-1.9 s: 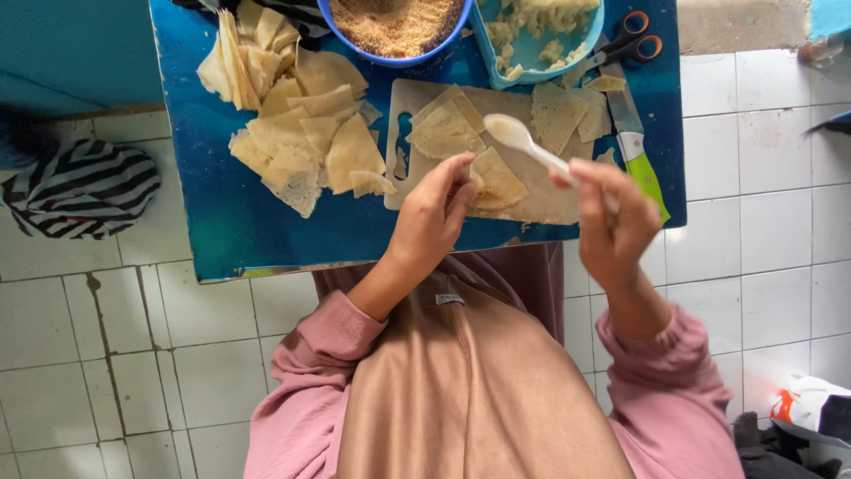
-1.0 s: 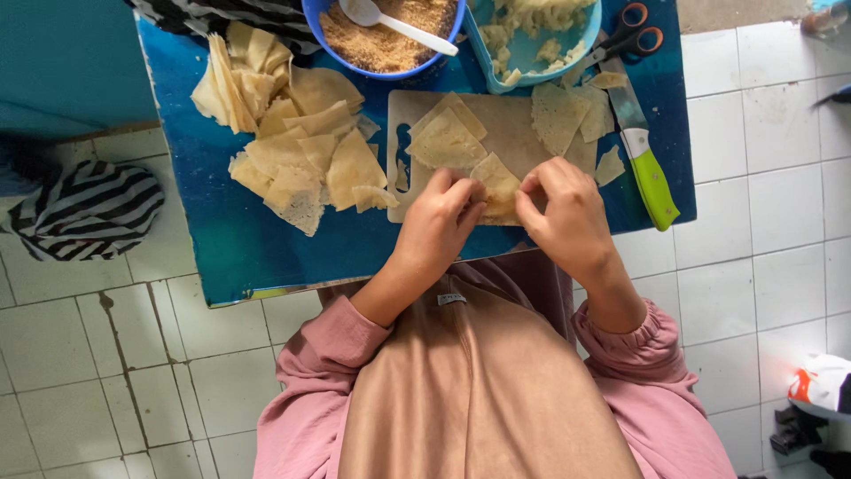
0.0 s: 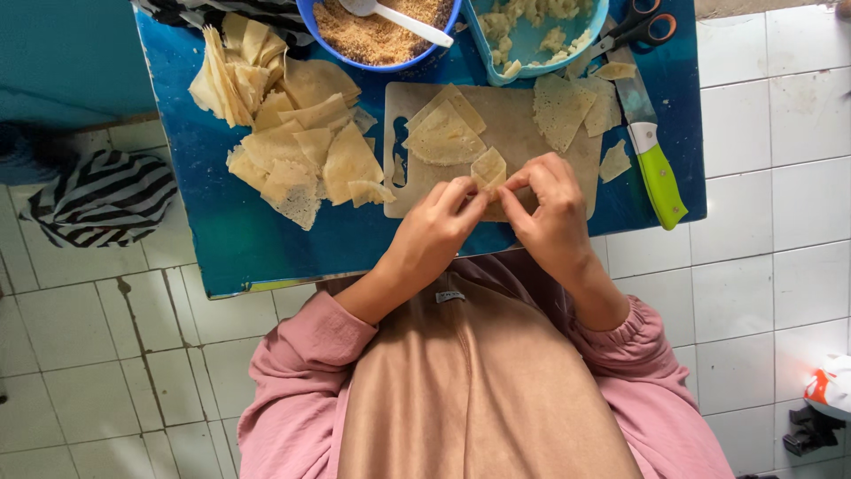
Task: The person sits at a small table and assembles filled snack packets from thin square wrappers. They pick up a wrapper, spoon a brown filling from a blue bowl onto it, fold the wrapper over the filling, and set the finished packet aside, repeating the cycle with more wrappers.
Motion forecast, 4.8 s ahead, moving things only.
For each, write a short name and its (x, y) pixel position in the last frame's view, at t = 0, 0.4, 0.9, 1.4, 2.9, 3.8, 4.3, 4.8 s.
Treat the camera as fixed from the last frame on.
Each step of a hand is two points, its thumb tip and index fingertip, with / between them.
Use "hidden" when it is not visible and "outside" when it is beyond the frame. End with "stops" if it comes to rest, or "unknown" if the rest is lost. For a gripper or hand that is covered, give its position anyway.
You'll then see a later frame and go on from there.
thin pastry wrapper: (489, 174) (484, 172) (478, 161) (481, 158) (484, 166) (485, 145) hidden hidden
left hand: (470, 217)/(485, 192) (474, 187)/(471, 178) (468, 187)/(469, 177) (466, 181)/(470, 169) (457, 193)/(471, 157) (429, 125)/(431, 114) (428, 104)/(422, 98) (425, 95)/(415, 94)
right hand: (502, 189)/(509, 185) (491, 189)/(493, 179) (488, 177)/(489, 168) (486, 178)/(489, 169) (491, 175)/(492, 164) (501, 151)/(501, 132) unknown

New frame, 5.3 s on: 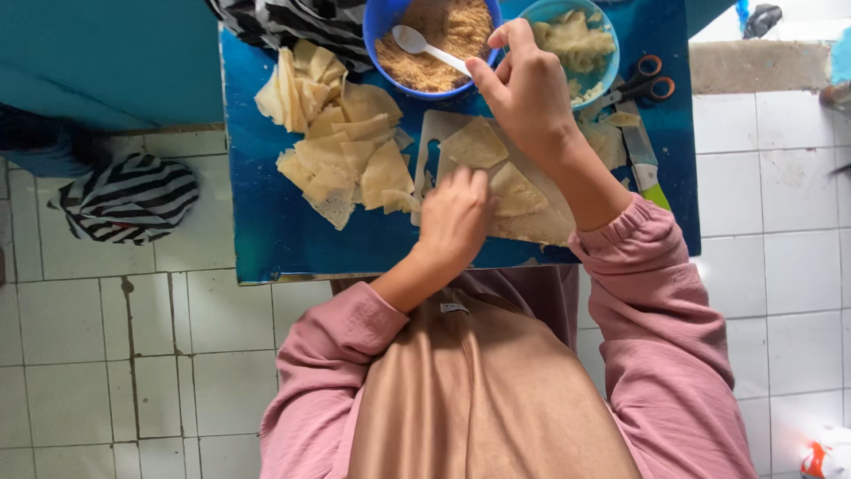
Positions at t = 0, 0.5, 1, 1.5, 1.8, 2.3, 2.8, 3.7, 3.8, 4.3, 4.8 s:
white plastic spoon: (436, 52) (420, 37) (493, 56) (532, 208) (530, 208) (550, 190) (458, 55) stops
thin pastry wrapper: (513, 194) (503, 189) (492, 191) (489, 192) (490, 192) (496, 189) (497, 191) (490, 189) stops
left hand: (495, 201)/(480, 186) (483, 198)/(480, 185) (473, 195)/(472, 175) (469, 200)/(466, 173) (470, 201)/(466, 171) (477, 202)/(473, 171) (488, 204)/(483, 194) (487, 212)/(480, 182) (485, 213)/(481, 179) (479, 220)/(484, 207) (482, 207)/(477, 197)
right hand: (478, 68)/(494, 46) (440, 28)/(432, 24) (557, 61)/(533, 53) (578, 226)/(563, 211) (571, 234)/(558, 218) (605, 204)/(584, 191) (502, 57)/(506, 59) (519, 200)/(514, 176) (506, 201)/(508, 178) (514, 222)/(502, 206) (502, 204)/(501, 198)

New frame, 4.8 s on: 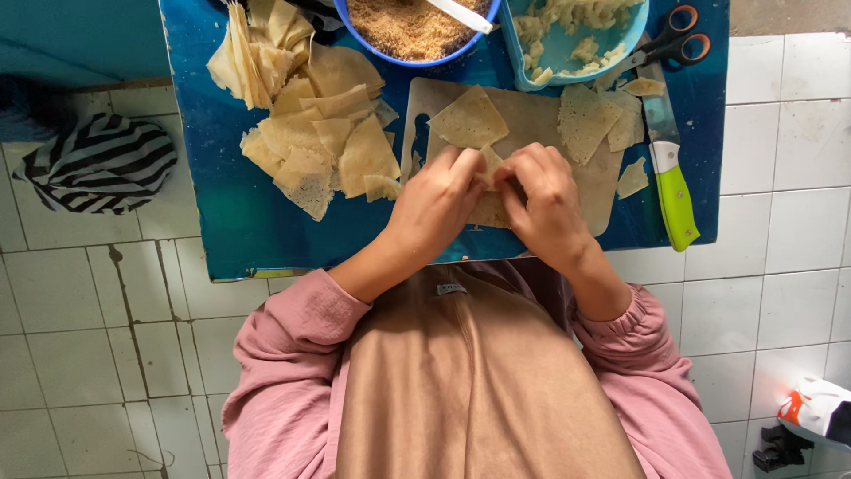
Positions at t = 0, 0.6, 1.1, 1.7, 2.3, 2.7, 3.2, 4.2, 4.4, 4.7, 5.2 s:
white plastic spoon: (456, 11) (456, 11) (456, 11) (456, 11) (456, 11) (456, 11) (456, 11) outside outside (538, 114) (489, 161)
thin pastry wrapper: (489, 170) (487, 163) (487, 164) (482, 175) (481, 160) (481, 154) hidden hidden hidden hidden hidden
thin pastry wrapper: (469, 120) (469, 120) (469, 120) (469, 120) (469, 120) (469, 120) (475, 113) (463, 130) stops
left hand: (481, 185)/(476, 175) (480, 183)/(473, 174) (473, 187)/(476, 172) (464, 203)/(478, 178) (448, 165)/(464, 121) (454, 140)/(441, 117) (471, 115)/(460, 83) (456, 120)/(455, 93) (452, 121)/(449, 92) (446, 138)/(440, 106) (449, 137)/(440, 105)
right hand: (504, 182)/(503, 176) (501, 184)/(495, 171) (498, 187)/(496, 169) (493, 184)/(496, 177) (496, 175)/(493, 158) (490, 165)/(495, 152) outside outside outside (615, 111)/(583, 101) (510, 204)/(498, 196)

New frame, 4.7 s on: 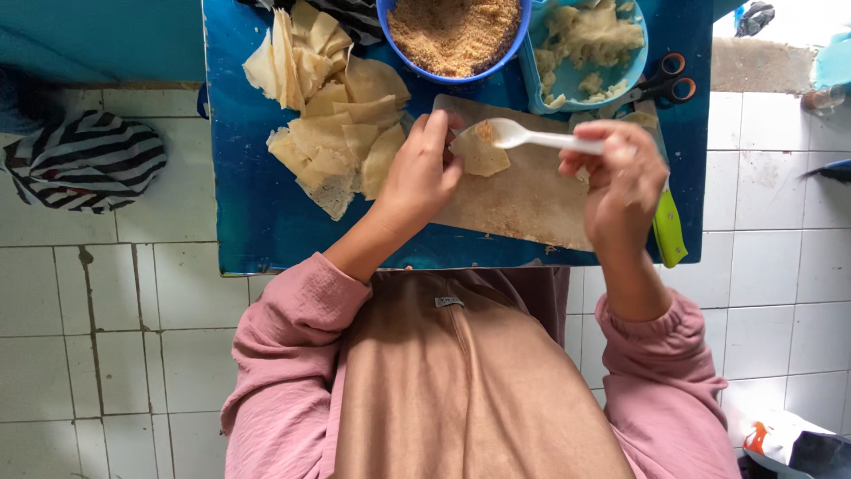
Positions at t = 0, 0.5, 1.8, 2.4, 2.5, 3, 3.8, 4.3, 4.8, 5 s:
white plastic spoon: (545, 138) (501, 177) (500, 11) stops
thin pastry wrapper: (481, 150) (487, 150) (483, 145) (490, 142) (490, 142) (491, 140) (487, 150) (487, 143) (483, 131) (479, 116)
left hand: (457, 155)/(454, 126) (461, 153)/(456, 124) (480, 158)/(475, 142) (472, 169)/(473, 155) (477, 160)/(478, 150) (477, 160)/(474, 148) (479, 158)/(469, 149) (463, 163)/(474, 140) (440, 129)/(453, 96) (433, 141)/(432, 118)
right hand: (616, 139)/(586, 130) (519, 217)/(510, 208) (497, 147)/(502, 140) (497, 157)/(500, 153) (495, 150)/(501, 147) (489, 161)/(497, 152) (492, 155)/(498, 147) (495, 153)/(494, 139) (495, 139)/(499, 124) (496, 126)/(504, 119)

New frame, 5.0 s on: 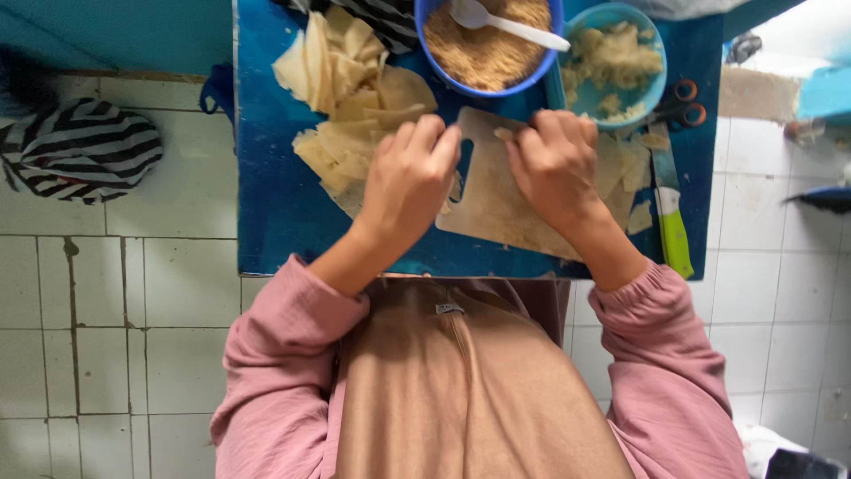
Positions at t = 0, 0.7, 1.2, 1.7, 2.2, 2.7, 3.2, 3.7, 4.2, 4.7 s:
stack of pastry wrappers: (307, 67) (324, 35) (305, 49) (318, 80) (334, 96) (361, 130) stops
thin pastry wrapper: hidden hidden hidden hidden (440, 121) (459, 177) (449, 161) (472, 131) (462, 133) (497, 133)
thin pastry wrapper: hidden hidden hidden hidden hidden hidden hidden (431, 144) (439, 157) (458, 135)
left hand: (453, 154)/(453, 133) (333, 36)/(316, 43) outside/(285, 6) (271, 47)/(289, 38) (315, 67)/(330, 61) (429, 126)/(448, 92) (427, 133)/(440, 91) (425, 108)/(446, 99) (445, 116)/(451, 106) (481, 130)/(469, 116)
right hand: (511, 143)/(520, 137) outside (580, 136)/(591, 121) (373, 141)/(380, 108) (462, 92)/(459, 86) (444, 150)/(447, 141) (450, 141)/(450, 134) (474, 129)/(478, 119) (482, 116)/(483, 99) (510, 105)/(512, 74)

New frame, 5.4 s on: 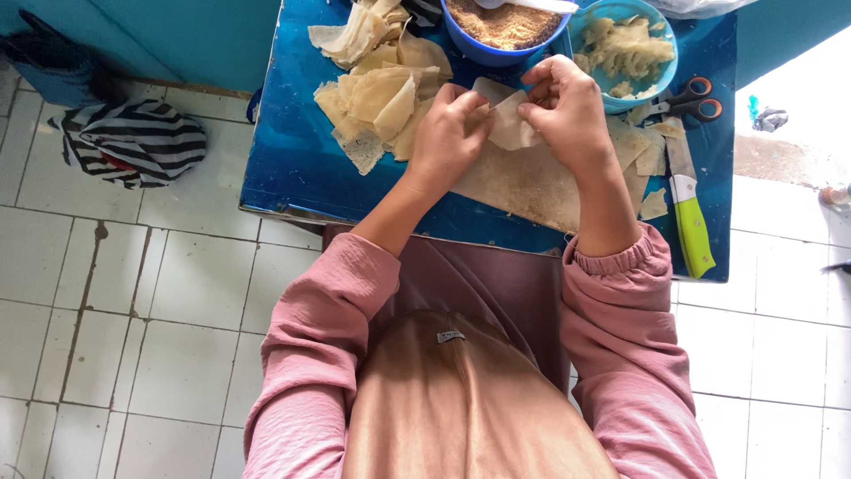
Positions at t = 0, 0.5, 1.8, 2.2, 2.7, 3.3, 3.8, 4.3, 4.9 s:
thin pastry wrapper: (475, 120) (471, 115) (518, 78) (497, 124) (507, 134) stops
thin pastry wrapper: hidden hidden (453, 129) (465, 123) (474, 130) (471, 132) (511, 202) (506, 178) (493, 177)
torn wrapper scrap: (626, 142) (626, 142) (626, 142) (626, 142) (626, 142) (626, 142) (626, 142) (626, 142) (608, 187)
left hand: (497, 113)/(489, 98) (461, 81)/(482, 74) (449, 81)/(473, 86) (484, 112)/(492, 100) (501, 126)/(490, 125) (470, 115)/(478, 103) (494, 193)/(493, 177) (488, 174)/(487, 157) (557, 214)/(576, 210)
right hand: (521, 105)/(526, 79) (508, 91)/(518, 89) (536, 69)/(528, 74) (516, 106)/(509, 107) (516, 130)/(527, 127) (532, 131)/(535, 131) (530, 201)/(536, 193) (530, 181)/(540, 172) (630, 210)/(628, 204)

